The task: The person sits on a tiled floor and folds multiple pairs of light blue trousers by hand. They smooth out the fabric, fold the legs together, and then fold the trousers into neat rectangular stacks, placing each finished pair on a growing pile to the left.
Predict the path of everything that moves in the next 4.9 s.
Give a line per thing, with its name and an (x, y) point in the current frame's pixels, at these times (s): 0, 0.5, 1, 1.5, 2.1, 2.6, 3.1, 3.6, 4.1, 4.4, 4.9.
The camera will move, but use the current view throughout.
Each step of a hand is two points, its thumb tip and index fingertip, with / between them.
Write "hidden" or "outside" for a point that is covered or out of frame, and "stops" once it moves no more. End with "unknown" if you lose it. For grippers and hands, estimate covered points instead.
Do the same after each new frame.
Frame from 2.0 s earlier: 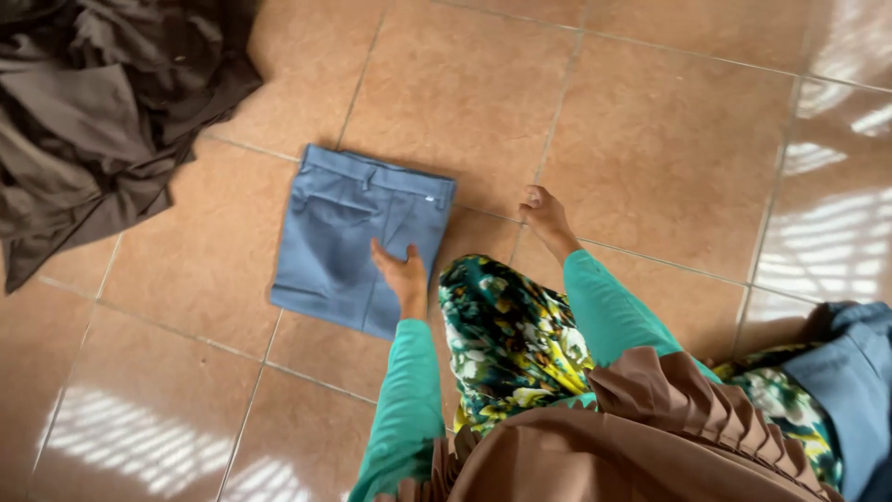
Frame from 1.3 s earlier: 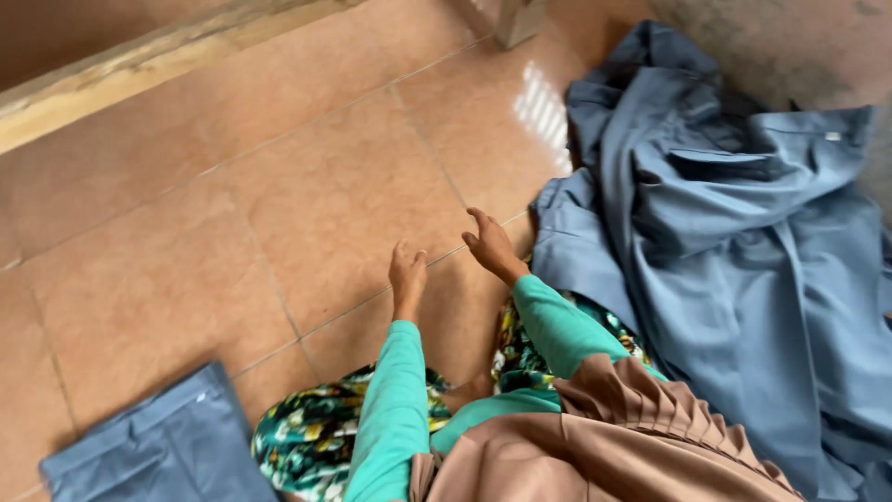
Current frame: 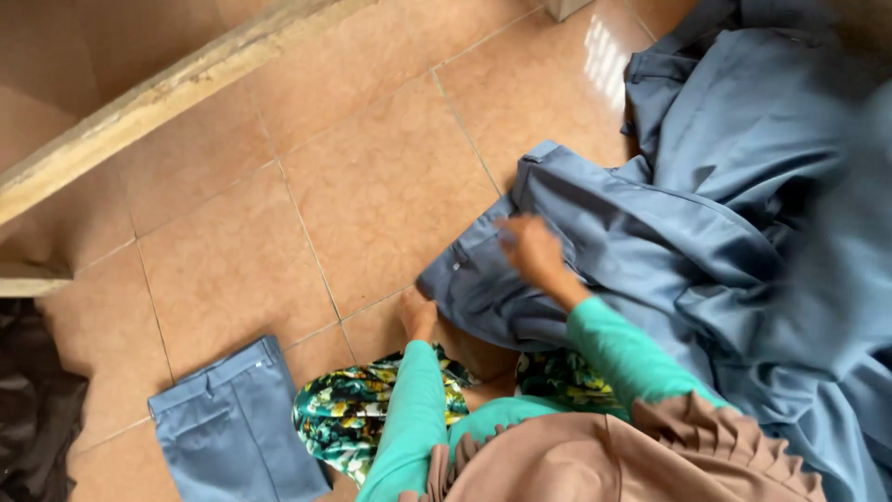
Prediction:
light blue trousers: (599, 265) (583, 265) (539, 243) (502, 268) (498, 277) (473, 272) (388, 137) (420, 249) (420, 258) (383, 276) (280, 263)
left hand: (440, 295)/(416, 281) (480, 247)/(457, 229) (375, 245)/(382, 244) (372, 250)/(352, 239) (347, 231)/(335, 219) (303, 239)/(286, 228) (202, 224)/(180, 225) (253, 358)/(227, 359) (367, 278)/(385, 294) (260, 291)/(290, 296) (156, 306)/(187, 295)
right hand: (498, 246)/(497, 228) (562, 195)/(560, 184) (445, 244)/(443, 241) (495, 299)/(483, 299) (502, 340)/(501, 323) (531, 337)/(544, 339) (457, 126)/(474, 134) (436, 290)/(442, 287) (415, 306)/(420, 304) (460, 308)/(469, 304) (464, 189)/(458, 192)

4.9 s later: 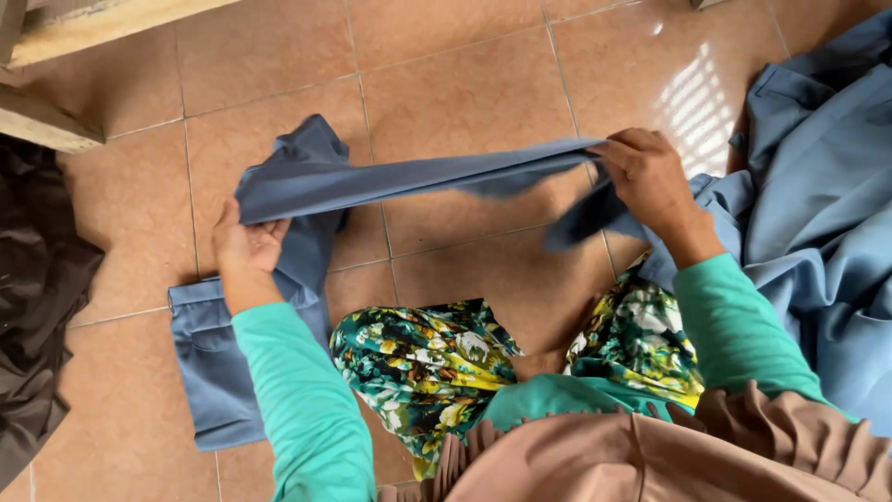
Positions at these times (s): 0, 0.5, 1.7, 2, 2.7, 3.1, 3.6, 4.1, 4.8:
light blue trousers: (376, 181) (394, 245) (345, 177) (399, 212) (407, 228) (404, 229) (397, 211) (399, 227) (393, 226)
left hand: (222, 195)/(254, 192) (229, 303)/(250, 294) (283, 166)/(296, 201) (357, 241)/(357, 266) (428, 292)/(427, 276) (489, 267)/(505, 291) (320, 216)/(323, 215) (376, 268)/(367, 278) (376, 283)/(350, 293)
right hand: (599, 153)/(592, 154) (530, 274)/(519, 269) (541, 148)/(532, 150) (572, 222)/(562, 230) (579, 238)/(599, 226) (567, 198)/(571, 194) (560, 137)/(565, 132) (562, 244)/(564, 229) (557, 231)/(588, 223)

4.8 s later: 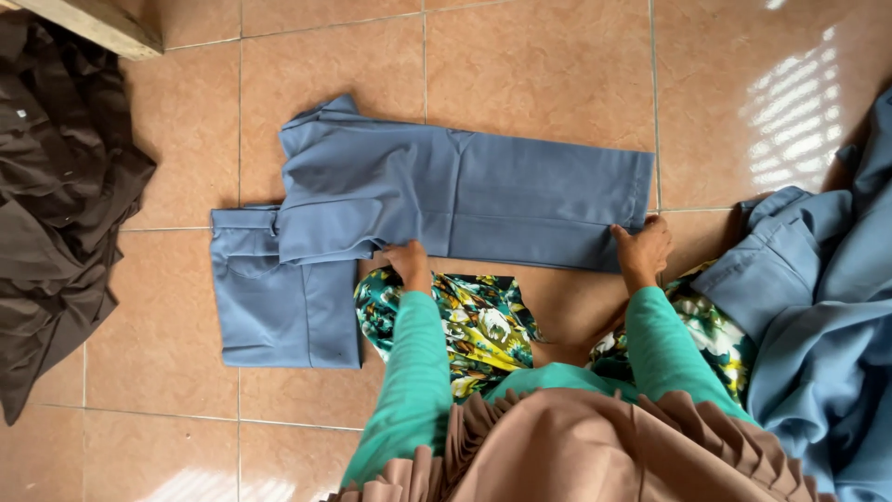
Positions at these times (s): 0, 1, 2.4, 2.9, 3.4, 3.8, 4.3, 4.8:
light blue trousers: (439, 188) (595, 199) (540, 189) (585, 191) (560, 190) (560, 191) (488, 209) (546, 184)
left hand: (411, 243)/(385, 247) (670, 250)/(673, 225) (525, 245)/(524, 215) (523, 208)/(532, 206) (479, 230)/(468, 228) (501, 250)/(467, 243) (469, 221)/(459, 206) (550, 227)/(545, 219)
right hand: (612, 224)/(648, 221) outside (740, 201)/(738, 183) (644, 146)/(662, 122) (585, 266)/(606, 222) (588, 292)/(605, 232) (558, 279)/(552, 252) (581, 269)/(604, 248)

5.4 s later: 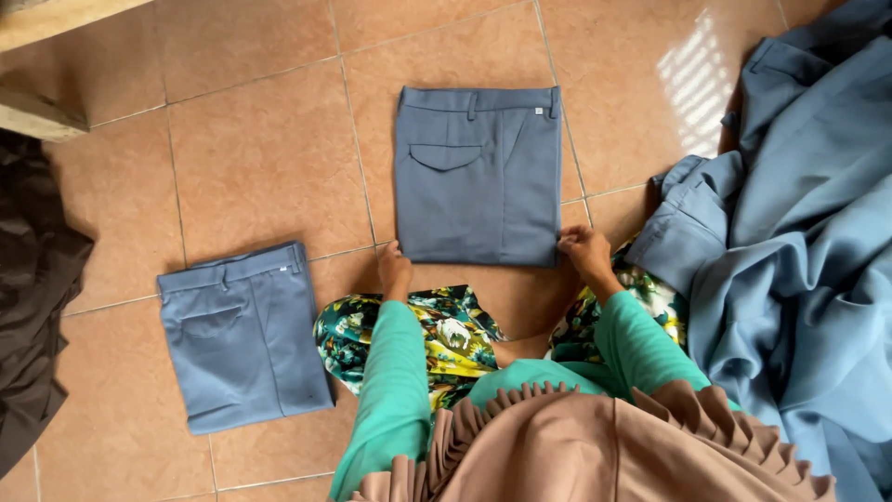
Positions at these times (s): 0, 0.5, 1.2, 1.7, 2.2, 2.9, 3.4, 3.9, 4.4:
light blue trousers: (478, 177) (482, 178) (484, 178) (485, 179) (477, 180) (476, 207) (435, 242) (164, 355) (237, 359)
left hand: (397, 255)/(397, 242) (400, 252)/(399, 250) (410, 258)/(409, 252) (418, 260)/(417, 259) (395, 253)/(397, 260) (475, 264)/(458, 272) (376, 289)/(365, 277) (170, 444)/(155, 445) (249, 434)/(237, 434)
right hand: (558, 244)/(562, 232) (551, 264)/(558, 260) (557, 264)/(564, 262) (556, 258)/(564, 259) (556, 263)/(562, 264) (524, 283)/(524, 282) (503, 181)/(508, 176) (214, 247)/(221, 213) (285, 271)/(283, 260)

